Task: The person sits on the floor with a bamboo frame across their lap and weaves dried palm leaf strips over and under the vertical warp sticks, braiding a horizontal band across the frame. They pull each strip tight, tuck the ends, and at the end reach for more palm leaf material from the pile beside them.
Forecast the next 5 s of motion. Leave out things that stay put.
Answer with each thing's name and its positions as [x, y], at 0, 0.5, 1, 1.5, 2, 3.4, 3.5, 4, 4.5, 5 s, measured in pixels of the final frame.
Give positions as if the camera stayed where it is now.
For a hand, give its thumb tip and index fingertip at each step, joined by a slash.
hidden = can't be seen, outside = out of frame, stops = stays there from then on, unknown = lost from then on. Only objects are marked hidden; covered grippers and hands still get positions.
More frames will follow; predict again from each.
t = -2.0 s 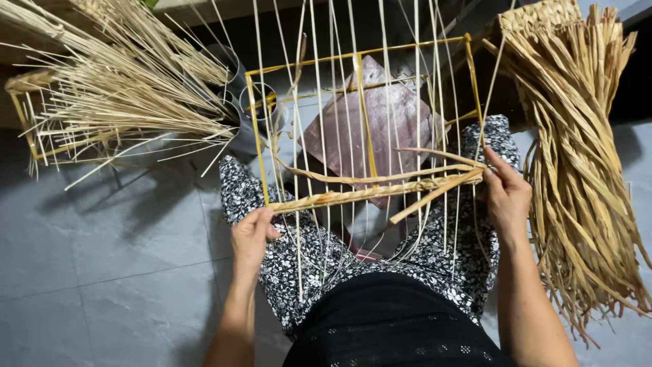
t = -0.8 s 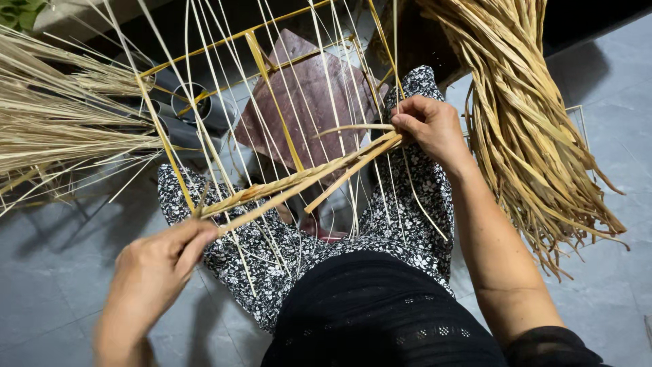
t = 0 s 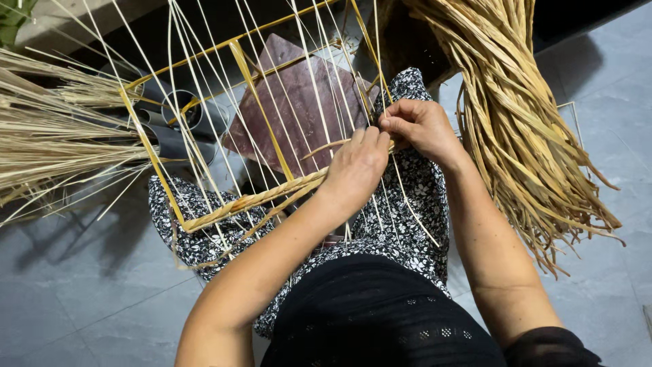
left hand: [380, 159]/[383, 139] [358, 143]/[355, 141] [376, 140]/[369, 151] [362, 103]/[365, 119] [302, 81]/[309, 49] [365, 150]/[370, 136] [359, 149]/[367, 134] [341, 127]/[337, 117] [353, 134]/[364, 135] [309, 87]/[334, 105]
right hand: [385, 120]/[383, 122] [381, 142]/[372, 124] [377, 133]/[379, 131] [381, 126]/[384, 130] [374, 134]/[370, 133] [379, 125]/[374, 117] [386, 115]/[380, 109] [365, 142]/[362, 134] [371, 135]/[370, 134] [372, 131]/[372, 136]

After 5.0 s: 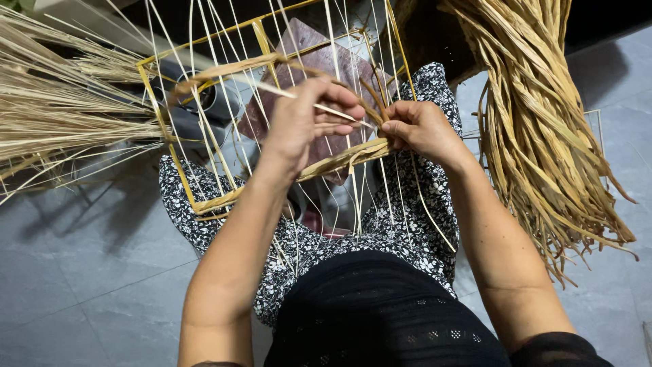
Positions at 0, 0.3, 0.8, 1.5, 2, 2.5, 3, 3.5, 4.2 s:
left hand: [326, 75]/[350, 95] [343, 98]/[341, 65] [357, 147]/[348, 133] [374, 165]/[357, 152] [357, 145]/[355, 146] [358, 138]/[348, 137] [357, 123]/[363, 125] [356, 119]/[370, 133] [350, 146]/[344, 136]
right hand: [385, 125]/[385, 131] [378, 132]/[372, 130] [375, 128]/[379, 126] [375, 125]/[378, 123] [375, 133]/[372, 117] [366, 132]/[371, 129] [368, 136]/[367, 127] [364, 129]/[367, 140] [362, 134]/[365, 132]

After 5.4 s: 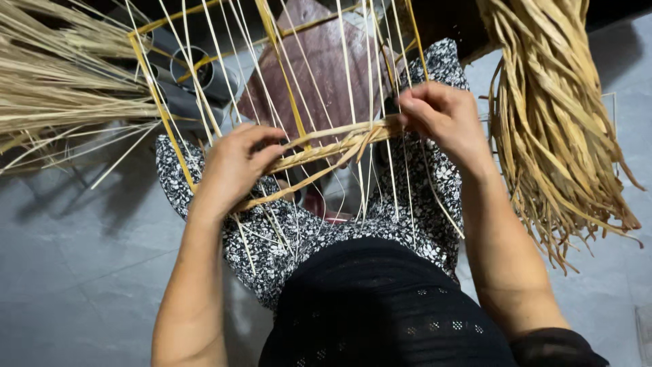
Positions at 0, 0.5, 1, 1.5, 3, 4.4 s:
left hand: [281, 146]/[281, 131] [307, 165]/[310, 161] [386, 216]/[385, 216] [386, 212]/[390, 221] [349, 210]/[354, 203] unknown
right hand: [402, 104]/[396, 103] [391, 167]/[395, 176] [399, 194]/[397, 201] [417, 181]/[406, 178] [549, 39]/[554, 33] [564, 113]/[553, 90]

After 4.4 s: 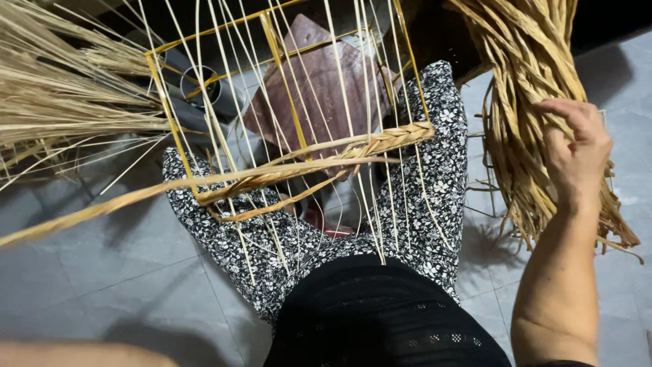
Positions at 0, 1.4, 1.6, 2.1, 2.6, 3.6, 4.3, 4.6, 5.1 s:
long dried palm leaf strip: hidden [259, 179] [258, 177] [259, 192] [256, 190] [267, 161] [260, 55] [268, 83] [234, 119]
right hand: [550, 129]/[539, 107] [388, 139]/[390, 139] [378, 134]/[382, 132] [365, 115]/[373, 122] [373, 110]/[374, 114] [354, 141]/[354, 137] [360, 131]/[362, 127] [360, 125]/[362, 123] [353, 133]/[351, 137]

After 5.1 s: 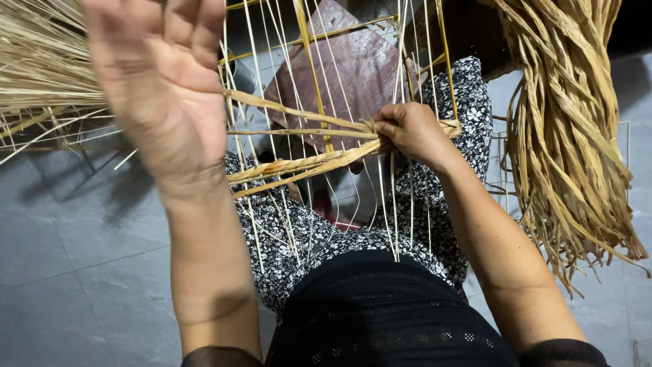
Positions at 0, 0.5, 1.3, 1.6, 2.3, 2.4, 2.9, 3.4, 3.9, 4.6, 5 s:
long dried palm leaf strip: [255, 102] [248, 162] [254, 157] [255, 160] [245, 50] [253, 40] [303, 18] [276, 29] [229, 177] [232, 172] [230, 169]
left hand: [176, 29]/[183, 5] [364, 137]/[354, 133] [361, 146]/[364, 133] [356, 143]/[362, 137] [363, 134]/[352, 133] [358, 136]/[351, 142] [359, 79]/[378, 102] [343, 142]/[342, 123] [318, 160]/[320, 149] [330, 152]/[337, 142] [289, 113]/[285, 105]
right hand: [376, 126]/[372, 130] [376, 122]/[381, 122] [377, 120]/[382, 119] [392, 101]/[389, 105] [364, 129]/[370, 125] [365, 129]/[370, 125] [373, 122]/[370, 122] [361, 132]/[356, 127] [360, 124]/[365, 125] [377, 102]/[370, 107] [349, 139]/[344, 133]

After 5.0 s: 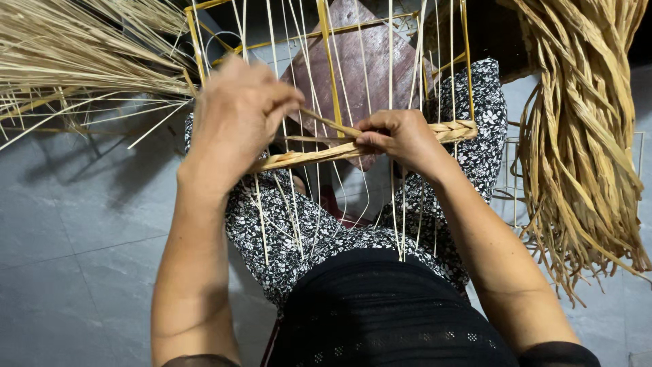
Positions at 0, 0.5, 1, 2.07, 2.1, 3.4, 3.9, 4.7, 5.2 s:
long dried palm leaf strip: [239, 163] [238, 164] [239, 175] [238, 174] [238, 173] [279, 24] [283, 27] [328, 73] [305, 67]
left hand: [303, 109]/[299, 101] [355, 108]/[356, 120] [348, 100]/[357, 83] [342, 177]/[344, 135] [344, 174]/[349, 135] [346, 167]/[339, 153] [341, 109]/[348, 94] [292, 135]/[301, 130] [242, 143]/[245, 142]
right hand: [359, 138]/[354, 133] [367, 123]/[369, 122] [357, 124]/[359, 130] [359, 124]/[362, 123] [360, 123]/[362, 120] [356, 113]/[363, 102] [354, 113]/[358, 104] [409, 104]/[399, 94] [469, 104]/[463, 96]

